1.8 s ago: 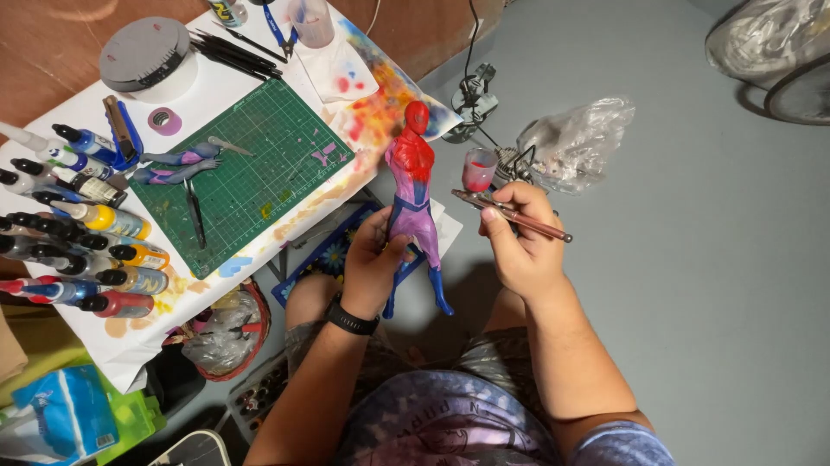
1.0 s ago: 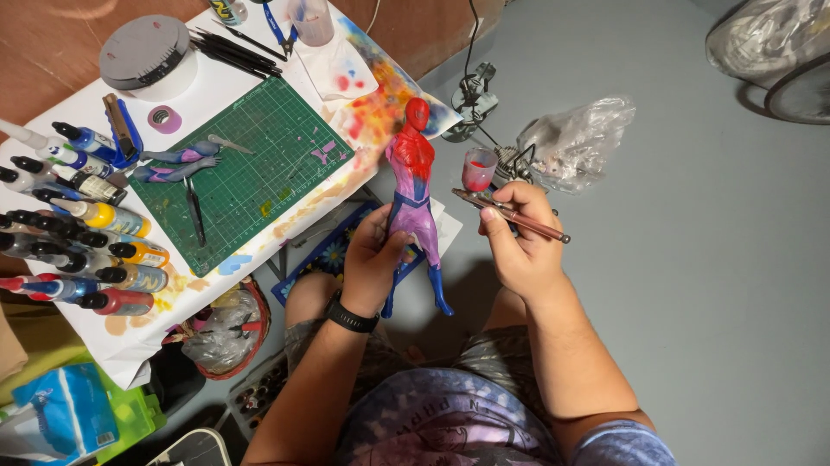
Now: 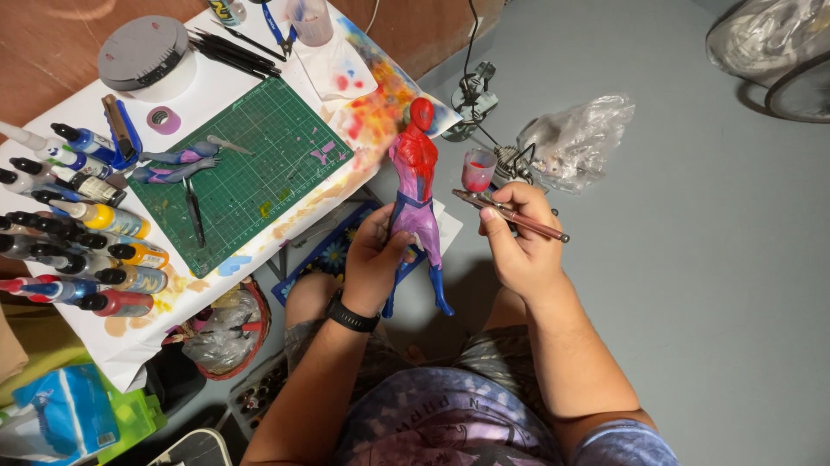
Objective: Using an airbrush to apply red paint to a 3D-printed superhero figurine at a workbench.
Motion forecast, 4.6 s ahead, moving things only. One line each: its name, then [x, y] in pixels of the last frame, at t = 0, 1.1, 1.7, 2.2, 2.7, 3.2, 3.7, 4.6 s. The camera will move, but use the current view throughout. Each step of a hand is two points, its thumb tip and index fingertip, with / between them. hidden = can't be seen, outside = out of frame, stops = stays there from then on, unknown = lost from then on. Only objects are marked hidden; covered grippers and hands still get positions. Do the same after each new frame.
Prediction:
airbrush with red paint cup: [502, 211] [500, 213] [490, 227] [498, 212] [493, 225] [501, 223] [499, 218] [503, 210]
right hand: [487, 208]/[495, 197] [484, 208]/[491, 200] [475, 223]/[481, 214] [484, 206]/[492, 197] [477, 221]/[483, 212] [486, 219]/[492, 205] [485, 212]/[493, 202] [490, 205]/[498, 197]

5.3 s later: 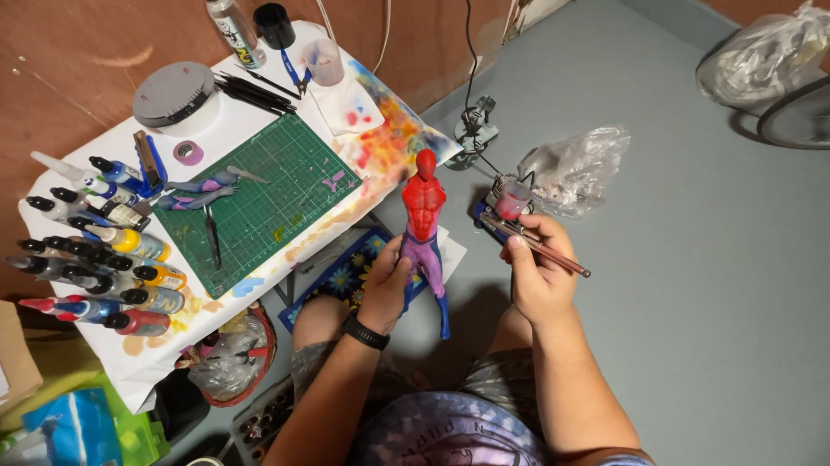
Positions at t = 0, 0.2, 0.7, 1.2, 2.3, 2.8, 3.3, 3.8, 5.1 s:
airbrush with red paint cup: [528, 241] [520, 248] [500, 242] [502, 241] [543, 249] [519, 256] [514, 256] [520, 253] [532, 255]
left hand: [407, 255]/[408, 231] [413, 256]/[410, 231] [415, 258]/[412, 234] [412, 257]/[409, 233] [418, 261]/[414, 234] stops
right hand: [515, 235]/[521, 220] [508, 244]/[512, 228] [489, 237]/[495, 231] [490, 236]/[498, 228] [527, 242]/[533, 226] [504, 251]/[509, 238] [500, 252]/[510, 243] [506, 247]/[515, 240] [518, 250]/[524, 235]

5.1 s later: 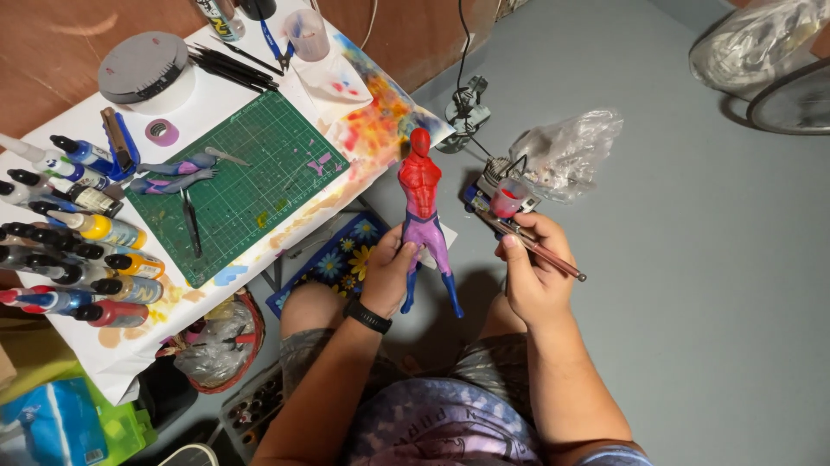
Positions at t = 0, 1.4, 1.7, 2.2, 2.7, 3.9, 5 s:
airbrush with red paint cup: [525, 239] [504, 253] [509, 250] [507, 249] [513, 246] [500, 256] [501, 254]
left hand: [413, 241]/[412, 221] [430, 248]/[428, 238] [431, 248]/[428, 238] [431, 248]/[428, 238] [430, 248]/[429, 241] [432, 250]/[421, 239] [436, 250]/[416, 235]
right hand: [511, 235]/[518, 220] [487, 246]/[495, 237] [495, 243]/[504, 233] [493, 243]/[502, 235] [499, 238]/[508, 231] [486, 250]/[495, 242] [486, 247]/[495, 240]

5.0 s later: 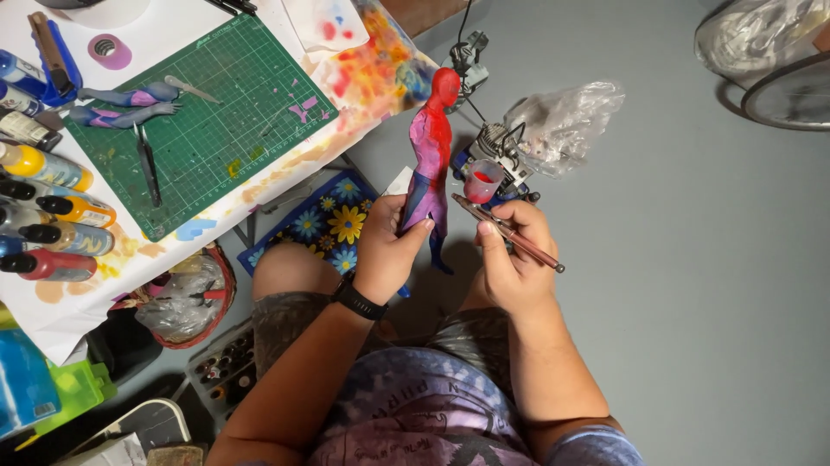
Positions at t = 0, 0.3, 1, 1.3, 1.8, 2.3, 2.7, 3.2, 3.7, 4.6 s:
red, pink and blue superhero figurine: [429, 180] [433, 179] [430, 180] [427, 178] [427, 178] [422, 180] [424, 180] [424, 182] [422, 187] outside
airbrush with red paint cup: [502, 229] [497, 228] [508, 226] [505, 226] [500, 225] [506, 222] [505, 220] [518, 218] [554, 216] [502, 216]
left hand: [429, 219]/[408, 200] [432, 218]/[410, 198] [428, 214]/[411, 199] [422, 212]/[416, 203] [422, 212]/[417, 205] [416, 212]/[416, 208] [416, 211]/[419, 210] [410, 209]/[417, 204] [404, 209]/[411, 190] [217, 27]/outside
right hand: [487, 220]/[497, 213] [483, 220]/[493, 211] [494, 218]/[503, 204] [489, 217]/[495, 205] [485, 217]/[495, 209] [492, 214]/[499, 200] [491, 212]/[499, 204] [504, 211]/[514, 197] [538, 206]/[551, 193] [490, 217]/[491, 200]

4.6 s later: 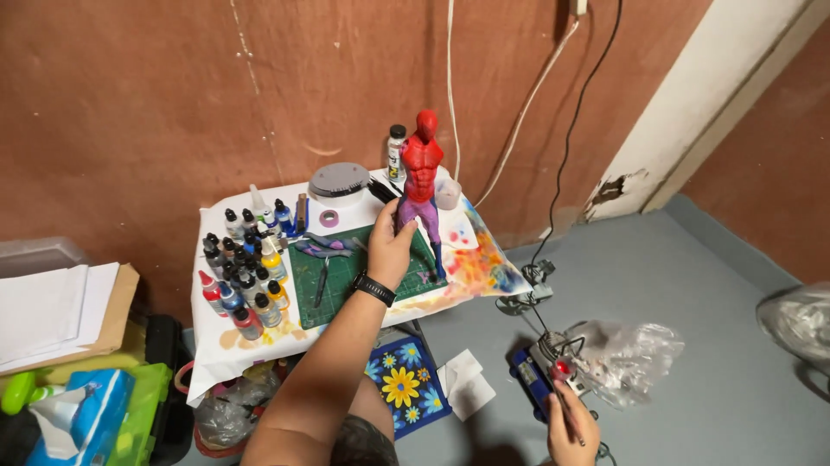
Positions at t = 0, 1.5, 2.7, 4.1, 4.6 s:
red, pink and blue superhero figurine: [419, 197] [402, 212] [395, 211] [467, 291] [497, 334]
airbrush with red paint cup: [565, 401] [549, 414] [549, 413] [587, 403] [571, 400]
left hand: [413, 221]/[403, 199] [401, 233]/[391, 215] [394, 231]/[393, 216] [462, 334]/[469, 311] [498, 372]/[491, 341]
right hand: [554, 398]/[556, 383] [540, 410]/[534, 400] [541, 409]/[535, 400] [579, 398]/[580, 384] [562, 392]/[571, 378]

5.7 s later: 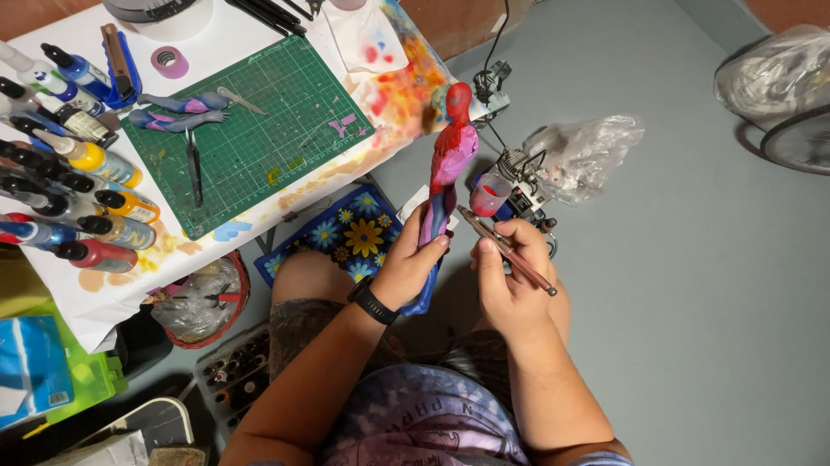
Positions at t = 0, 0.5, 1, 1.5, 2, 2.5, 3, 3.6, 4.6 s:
airbrush with red paint cup: [503, 247] [512, 244] [512, 242] [520, 241] [520, 239] [520, 240] [517, 241] [526, 240] [528, 241]
left hand: [445, 231]/[431, 194] [448, 233]/[433, 198] [450, 233]/[433, 197] [446, 245]/[451, 215] [438, 243]/[442, 219] [439, 245]/[443, 223] [444, 243]/[448, 222] [443, 243]/[446, 217] [435, 243]/[436, 214]
right hand: [488, 239]/[500, 229] [497, 237]/[509, 227] [498, 237]/[511, 227] [511, 237]/[519, 220] [508, 234]/[515, 220] [509, 234]/[519, 224] [505, 235]/[514, 226] [513, 235]/[521, 220] [516, 236]/[526, 226]

